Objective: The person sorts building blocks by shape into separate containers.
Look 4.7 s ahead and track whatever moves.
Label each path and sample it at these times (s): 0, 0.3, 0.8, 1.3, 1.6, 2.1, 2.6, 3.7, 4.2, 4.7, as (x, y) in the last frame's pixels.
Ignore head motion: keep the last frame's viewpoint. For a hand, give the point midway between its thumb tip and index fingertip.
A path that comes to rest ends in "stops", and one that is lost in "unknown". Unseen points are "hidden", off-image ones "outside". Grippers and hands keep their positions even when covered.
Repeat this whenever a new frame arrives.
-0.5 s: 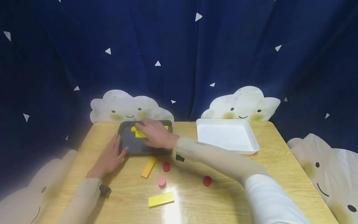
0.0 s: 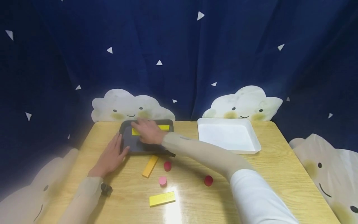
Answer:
right hand: (138, 131) (137, 130) (138, 131) (138, 132) (138, 133) (138, 133) (138, 133) (144, 139) (151, 149) (158, 159)

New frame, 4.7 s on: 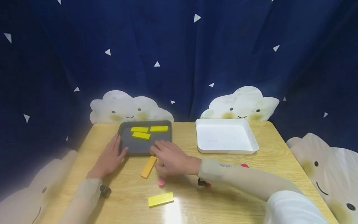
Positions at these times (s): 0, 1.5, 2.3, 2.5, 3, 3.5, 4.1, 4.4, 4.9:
yellow rectangular block: (161, 199) (161, 199) (160, 199) (160, 199) (162, 199) (167, 197) (171, 194) (173, 190) (176, 185)
right hand: (156, 159) (160, 198) (161, 199) (162, 199) (166, 199) (171, 197) (174, 193) (176, 190) (179, 186)

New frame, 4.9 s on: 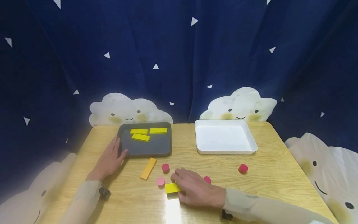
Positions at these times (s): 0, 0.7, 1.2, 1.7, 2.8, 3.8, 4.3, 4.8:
yellow rectangular block: (176, 187) (176, 173) (173, 159) (168, 148) (156, 136) stops
right hand: (179, 187) (179, 173) (175, 159) (171, 148) (158, 135) stops

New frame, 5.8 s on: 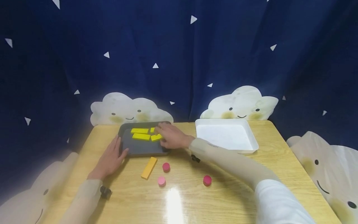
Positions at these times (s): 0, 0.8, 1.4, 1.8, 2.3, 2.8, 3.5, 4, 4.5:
orange rectangular block: (149, 168) (149, 168) (149, 168) (149, 168) (149, 168) (148, 170) (147, 171) (145, 174) (143, 176)
right hand: (160, 138) (157, 152) (150, 162) (148, 167) (148, 169) (149, 171) (147, 173) (146, 175) (144, 177)

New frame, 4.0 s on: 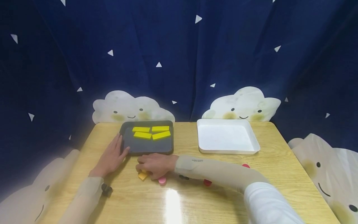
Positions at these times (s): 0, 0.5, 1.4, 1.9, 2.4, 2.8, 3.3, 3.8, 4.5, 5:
orange rectangular block: (146, 172) (144, 175) (144, 174) (147, 169) (146, 161) (144, 153) (142, 141) stops
right hand: (147, 174) (145, 175) (145, 174) (147, 170) (147, 161) (145, 152) (141, 140) (140, 138) stops

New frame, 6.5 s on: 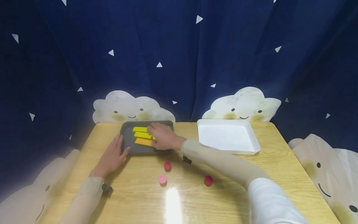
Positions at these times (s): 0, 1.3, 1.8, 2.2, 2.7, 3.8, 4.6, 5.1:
left hand: (128, 142) (128, 141) (128, 142) (127, 142) (127, 141) (127, 141) (134, 140) (153, 156)
right hand: (153, 138) (198, 141) (223, 139) (239, 142) (249, 143) stops

